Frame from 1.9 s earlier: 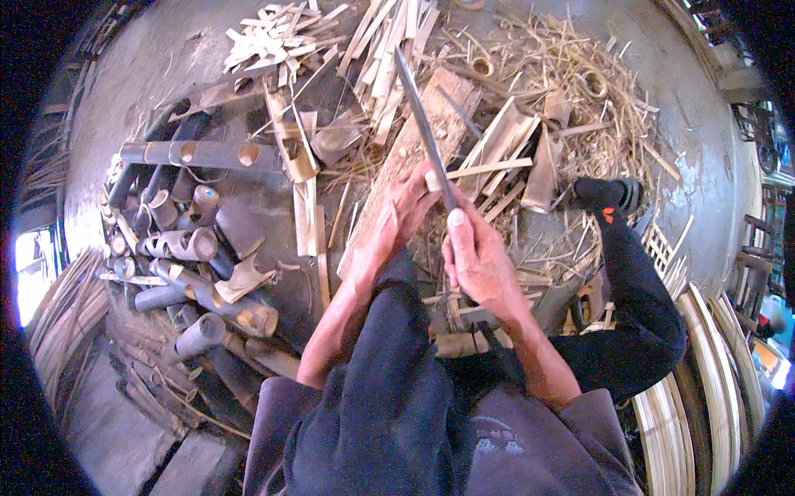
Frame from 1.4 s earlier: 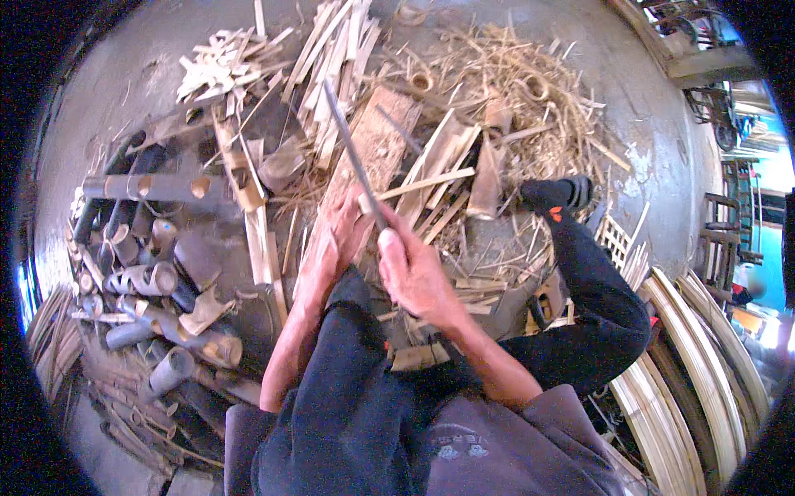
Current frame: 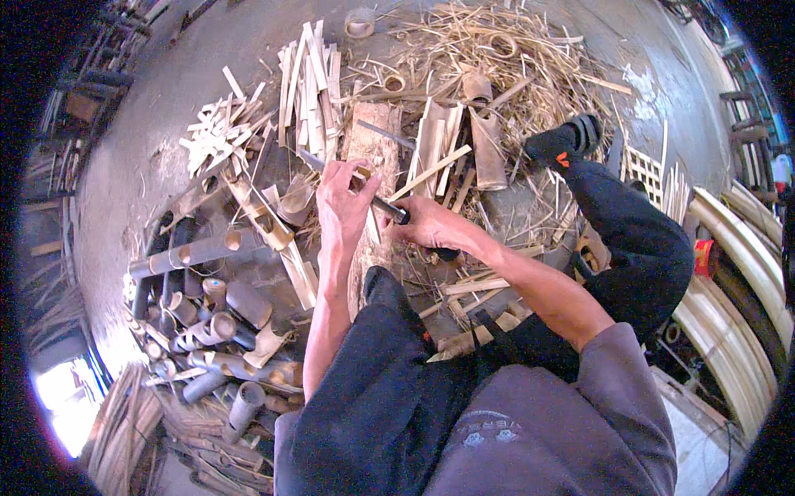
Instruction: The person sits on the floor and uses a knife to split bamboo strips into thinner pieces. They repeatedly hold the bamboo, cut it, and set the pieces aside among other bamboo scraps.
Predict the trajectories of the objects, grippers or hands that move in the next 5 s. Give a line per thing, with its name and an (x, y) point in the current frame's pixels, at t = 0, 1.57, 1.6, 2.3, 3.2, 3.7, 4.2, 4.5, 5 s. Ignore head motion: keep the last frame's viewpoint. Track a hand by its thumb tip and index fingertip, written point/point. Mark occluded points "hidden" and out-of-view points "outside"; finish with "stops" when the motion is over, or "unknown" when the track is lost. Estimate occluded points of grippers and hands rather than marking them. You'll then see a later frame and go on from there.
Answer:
long knife with black handle: (379, 203) (400, 224) (405, 227) (387, 224) (414, 194) (393, 250) (408, 251) (415, 239) (415, 230)
flat bamboo strip: (365, 186) (389, 185) (396, 183) (367, 197) (333, 224) (343, 224) (351, 221) (352, 224) (349, 174)
left hand: (378, 179)/(366, 163) (403, 174)/(400, 169) (406, 175)/(403, 170) (384, 170)/(371, 176) (299, 231)/(300, 238) (312, 234)/(321, 242) (321, 230)/(335, 235) (327, 226)/(339, 230) (359, 198)/(364, 201)
right hand: (395, 235)/(394, 222) (418, 242)/(422, 242) (423, 250)/(426, 250) (412, 240)/(412, 229) (435, 234)/(439, 205) (392, 259)/(402, 264) (406, 262)/(415, 264) (421, 249)/(427, 254) (429, 245)/(432, 253)

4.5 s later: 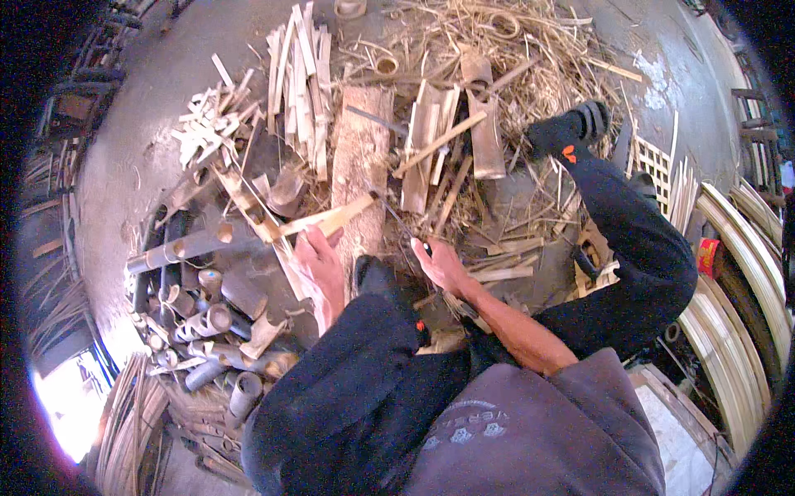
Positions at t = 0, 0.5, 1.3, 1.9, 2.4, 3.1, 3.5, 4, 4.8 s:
long knife with black handle: (407, 227) (408, 218) (350, 239) (403, 218) (401, 213) (398, 220) (388, 206) (381, 212) (385, 216)
flat bamboo strip: (338, 217) (336, 162) (336, 214) (330, 219) (329, 218) (340, 202) (365, 206) (357, 216) (359, 214)
left hand: (311, 222)/(325, 223) (347, 187)/(353, 190) (302, 229)/(313, 228) (308, 221)/(317, 222) (311, 217)/(325, 217) (311, 216)/(330, 216) (337, 204)/(343, 211) (306, 199)/(326, 207) (319, 199)/(323, 205)
right hand: (414, 239)/(421, 241) (422, 234)/(426, 241) (391, 258)/(407, 258) (415, 232)/(425, 236) (413, 230)/(426, 236) (395, 219)/(410, 216) (403, 233)/(419, 240) (396, 240)/(410, 245) (399, 243)/(413, 247)

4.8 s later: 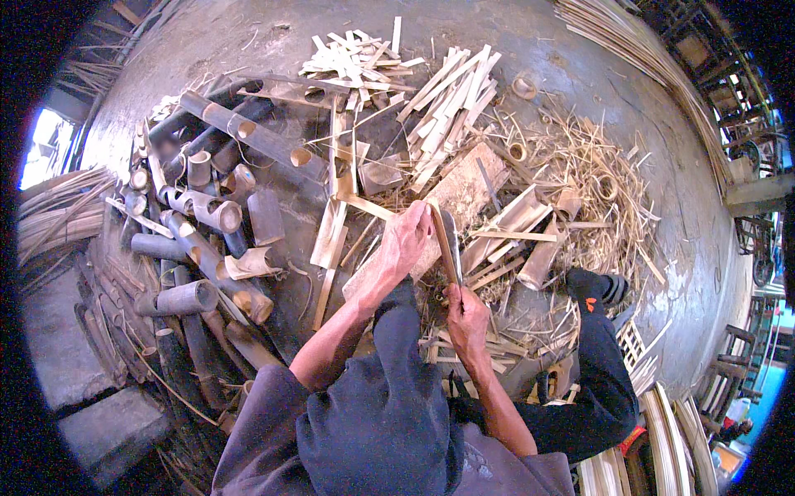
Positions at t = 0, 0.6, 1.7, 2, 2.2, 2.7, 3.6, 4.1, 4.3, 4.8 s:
long knife with black handle: (453, 260) (453, 266) (454, 264) (457, 267) (438, 267) (419, 261) (558, 216) (499, 249) (490, 250) (487, 242)
flat bamboo strip: (443, 246) (496, 239) hidden hidden hidden hidden hidden hidden hidden hidden
flat pale bamboo strip: (375, 210) (375, 210) (390, 216) (380, 222) (385, 225) (397, 223) (416, 223) (395, 158) (398, 170) (420, 189)
left hand: (431, 211)/(425, 217) (445, 320)/(436, 317) (369, 206)/(368, 207) (369, 219)/(362, 212) (358, 220)/(361, 211) (382, 218)/(384, 207) (412, 289)/(423, 242) (425, 186)/(420, 167) (420, 178)/(414, 162) (430, 195)/(433, 183)
right hand: (453, 288)/(453, 297) (494, 266)/(475, 277) (450, 315)/(470, 290) (459, 309)/(468, 304) (444, 303)/(452, 305) (430, 290)/(432, 300) (542, 243)/(547, 250) (484, 289)/(481, 293) (476, 293)/(474, 285) (473, 298)/(489, 255)

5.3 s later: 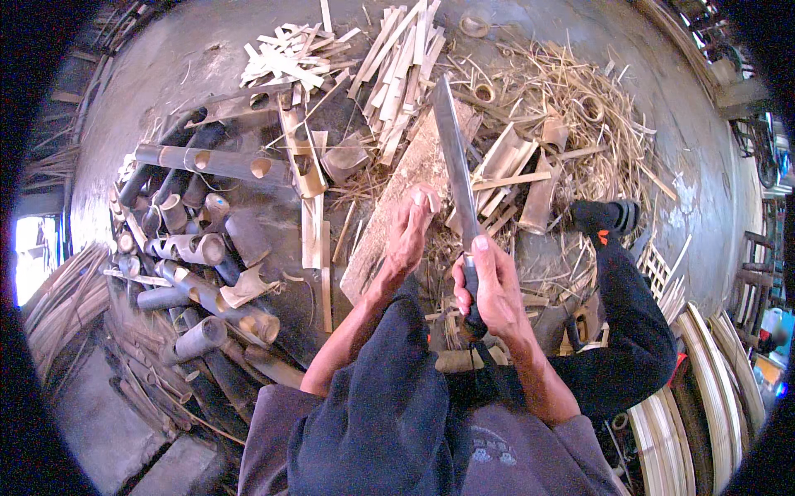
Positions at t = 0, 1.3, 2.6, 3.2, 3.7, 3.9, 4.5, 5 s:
long knife with black handle: (462, 205) (457, 216) (454, 202) (439, 197) (420, 211) (435, 199) (408, 221) (437, 239)
flat pale bamboo strip: (429, 201) (436, 212) (442, 206) (377, 204) (428, 195) (445, 171) (415, 172) (339, 160)
left hand: (415, 197)/(436, 194) (434, 209)/(444, 214) (436, 202)/(449, 212) (366, 205)/(373, 190) (439, 204)/(429, 173) (458, 175)/(453, 161) (437, 165)/(427, 157) (293, 132)/(294, 137)
right hand: (479, 239)/(454, 246) (473, 239)/(459, 272) (462, 239)/(457, 214) (449, 233)/(445, 205) (429, 238)/(433, 220) (442, 233)/(440, 221) (432, 246)/(436, 237) (449, 280)/(456, 252)

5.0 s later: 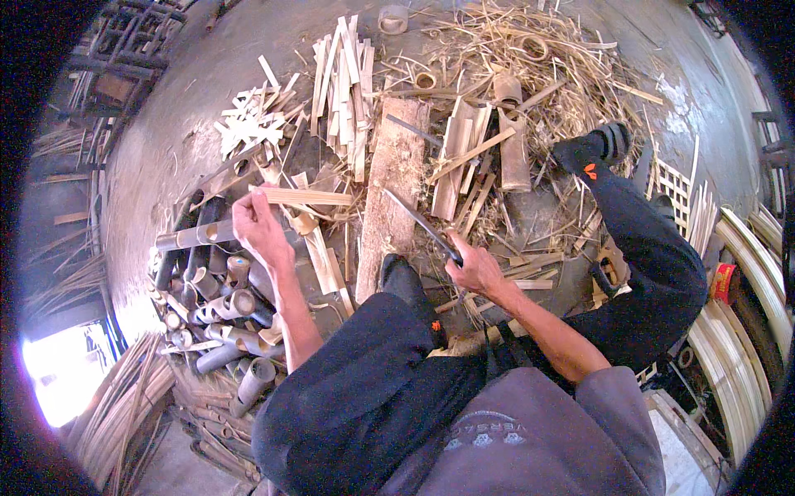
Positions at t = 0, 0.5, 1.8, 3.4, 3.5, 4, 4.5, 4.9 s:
long knife with black handle: (429, 231) (410, 231) (428, 235) (397, 222) (495, 127) (441, 195) (453, 165) (426, 182)
flat pale bamboo strip: (304, 197) (381, 229) (364, 220) (387, 186) (389, 212) (397, 208) (239, 148) hidden
left hand: (258, 191)/(262, 193) (343, 229)/(352, 230) (340, 234)/(342, 224) (368, 231)/(376, 231) (370, 263)/(379, 257) (386, 253)/(392, 251) (261, 164)/(265, 166) (319, 191)/(292, 187)
right hand: (452, 265)/(452, 237) (431, 260)/(434, 244) (440, 252)/(449, 257) (446, 228)/(447, 219) (492, 147)/(502, 149) (463, 205)/(471, 194) (480, 208)/(490, 207) (443, 223)/(452, 220)

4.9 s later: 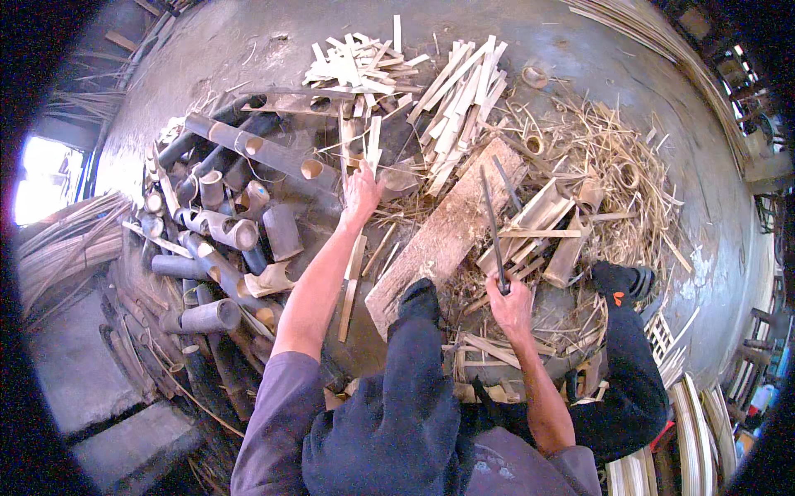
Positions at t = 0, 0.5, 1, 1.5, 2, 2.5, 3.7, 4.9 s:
long knife with black handle: (494, 236) (481, 228) (476, 262) (457, 273) (461, 248) (558, 209) (494, 251) (497, 256)
thin pale bamboo strip: (373, 155) (367, 159) (433, 220) (438, 242) (447, 216) (435, 215) (474, 245) (480, 250)
left hand: (382, 177)/(359, 156) (372, 182)/(379, 181) (409, 200)/(411, 191) (410, 233)/(413, 234) (438, 238)/(442, 227) (437, 245)/(441, 222) (467, 238)/(473, 248) (472, 244)/(480, 249)
right hand: (490, 280)/(495, 280) (468, 250)/(473, 255) (477, 298)/(482, 305) (461, 294)/(461, 308) (472, 290)/(482, 280) (549, 245)/(551, 258) (510, 270)/(488, 304) (508, 274)/(488, 299)

